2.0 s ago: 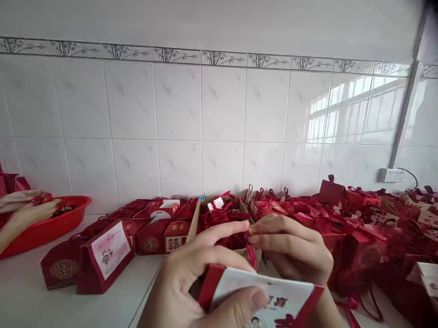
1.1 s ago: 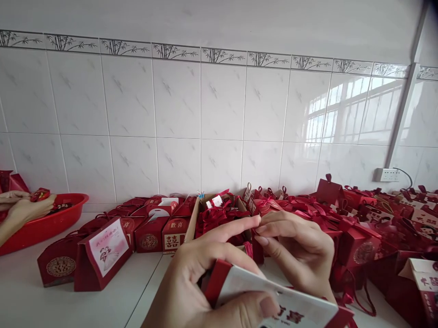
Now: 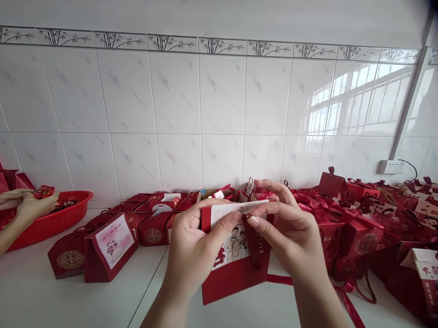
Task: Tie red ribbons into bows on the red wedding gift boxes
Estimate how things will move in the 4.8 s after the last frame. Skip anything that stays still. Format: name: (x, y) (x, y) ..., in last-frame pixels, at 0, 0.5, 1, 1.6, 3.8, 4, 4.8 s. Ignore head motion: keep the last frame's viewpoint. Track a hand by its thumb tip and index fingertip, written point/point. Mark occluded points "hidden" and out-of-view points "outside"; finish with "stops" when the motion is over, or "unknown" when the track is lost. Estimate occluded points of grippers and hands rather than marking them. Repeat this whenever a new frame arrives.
red gift box with white cartoon couple panel: (235, 254) (235, 251) (240, 247) (247, 231) (245, 230) (244, 231) (237, 239)
short dark red ribbon strap: (254, 241) (246, 243) (258, 236) (254, 227) (227, 249) (226, 237) (216, 242)
left hand: (241, 208)/(238, 207) (241, 210)/(238, 208) (245, 216)/(243, 212) (251, 218)/(226, 193) unknown
right hand: (250, 217)/(249, 218) (249, 220)/(248, 221) (254, 211)/(267, 195) (255, 203)/(266, 204) (256, 259)/(252, 265) (253, 257)/(249, 261) (247, 254)/(244, 255)

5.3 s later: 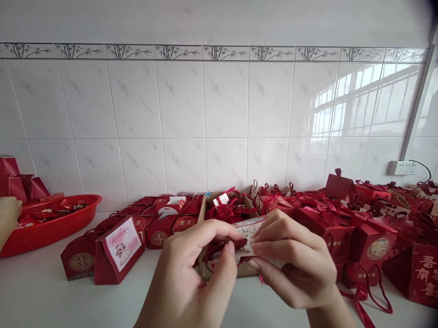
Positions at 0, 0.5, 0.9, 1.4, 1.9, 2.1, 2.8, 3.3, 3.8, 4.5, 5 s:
red gift box with white cartoon couple panel: (246, 240) (244, 242) (241, 244) (240, 242) (246, 229) (242, 226) (244, 226) (244, 224) (241, 250) (245, 246) (246, 249)
short dark red ribbon strap: (222, 246) (218, 251) (215, 253) (209, 255) (222, 246) (225, 248) (228, 252) (230, 248) (224, 232) (228, 228) (229, 234)
left hand: (236, 244)/(247, 249) (233, 244)/(238, 257) (227, 246)/(225, 263) (226, 247)/(237, 259) (228, 249)/(242, 244) (231, 243)/(249, 247) (241, 250)/(250, 238) (236, 242)/(248, 243) (226, 227)/(238, 234) (227, 224)/(242, 228) (229, 228)/(243, 237)
right hand: (258, 259)/(254, 259) (251, 262)/(249, 262) (247, 264)/(246, 264) (246, 262)/(244, 264) (264, 239)/(255, 249) (265, 239)/(257, 248) (264, 241)/(258, 249) (265, 240)/(257, 249) (241, 238)/(248, 238) (245, 232)/(249, 223) (245, 238)/(242, 230)

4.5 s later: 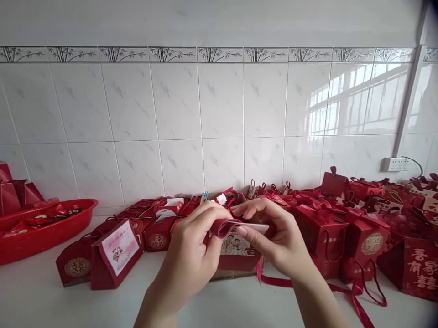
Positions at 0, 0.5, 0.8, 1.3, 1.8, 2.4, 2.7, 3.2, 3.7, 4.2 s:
red gift box with white cartoon couple panel: (240, 245) (240, 248) (239, 251) (242, 256) (240, 226) (240, 240) (238, 249) (238, 259) (236, 271) (235, 257)
short dark red ribbon strap: (222, 228) (224, 234) (224, 236) (229, 246) (232, 266) (225, 265) (224, 273) (226, 275) (225, 243) (222, 224)
left hand: (222, 224)/(236, 228) (224, 228)/(237, 236) (221, 230)/(238, 237) (222, 236)/(244, 245) (219, 246)/(250, 250) (228, 265)/(242, 267) (238, 277)/(243, 277) (238, 270)/(248, 273) (233, 237)/(242, 247) (232, 223)/(236, 229)
right hand: (239, 232)/(243, 223) (239, 238)/(237, 229) (240, 243)/(242, 233) (252, 258)/(253, 240) (252, 256)/(257, 252) (257, 258)/(246, 264) (258, 276)/(241, 277) (255, 275)/(249, 275) (240, 251)/(233, 240) (236, 230)/(239, 231)

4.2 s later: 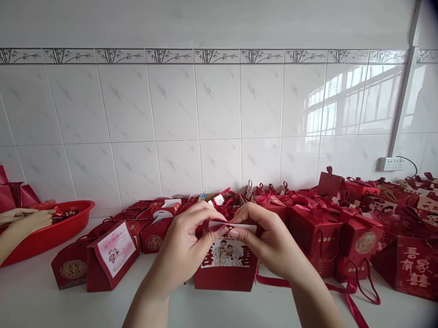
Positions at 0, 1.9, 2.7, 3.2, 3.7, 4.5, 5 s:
red gift box with white cartoon couple panel: (227, 258) outside outside outside outside outside hidden
red gift box with pink bride and groom panel: (113, 256) hidden (119, 254) (136, 290) outside outside outside
short dark red ribbon strap: (216, 225) outside hidden hidden hidden hidden hidden
right hand: (229, 230)/(232, 232) outside unknown

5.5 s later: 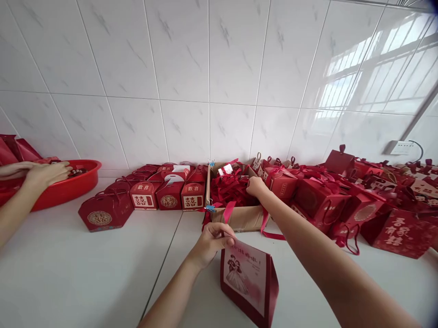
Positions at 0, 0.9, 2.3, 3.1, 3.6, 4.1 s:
red gift box with pink bride and groom panel: (248, 280) (258, 268) (287, 233) stops
short dark red ribbon strap: hidden (264, 190) (277, 216) (277, 197) (275, 196) (286, 205)
left hand: (236, 242)/(234, 241) (251, 239)/(247, 242) (280, 185)/(277, 189) (279, 184)/(281, 188) (277, 184)/(282, 185) (291, 191)/(291, 200)

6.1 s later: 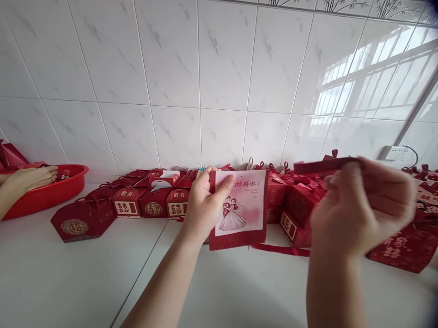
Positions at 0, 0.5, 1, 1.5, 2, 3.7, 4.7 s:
red gift box with pink bride and groom panel: (238, 209) (233, 210) (235, 208) (237, 206) (238, 204) (245, 224) (262, 220)
short dark red ribbon strap: (323, 166) (249, 209) (247, 205) (249, 204) (246, 205) (204, 181) (233, 216)
left hand: (235, 175)/(226, 185) (235, 177)/(219, 194) (240, 184)/(241, 189) (242, 185)/(243, 187) (242, 186)/(244, 188) (204, 172)/(186, 168) (235, 210)/(259, 205)
right hand: (350, 167)/(369, 170) (255, 192)/(249, 191) (258, 190)/(249, 188) (261, 188)/(256, 186) (257, 190)/(255, 184) (243, 222)/(258, 217) (251, 223)/(266, 221)

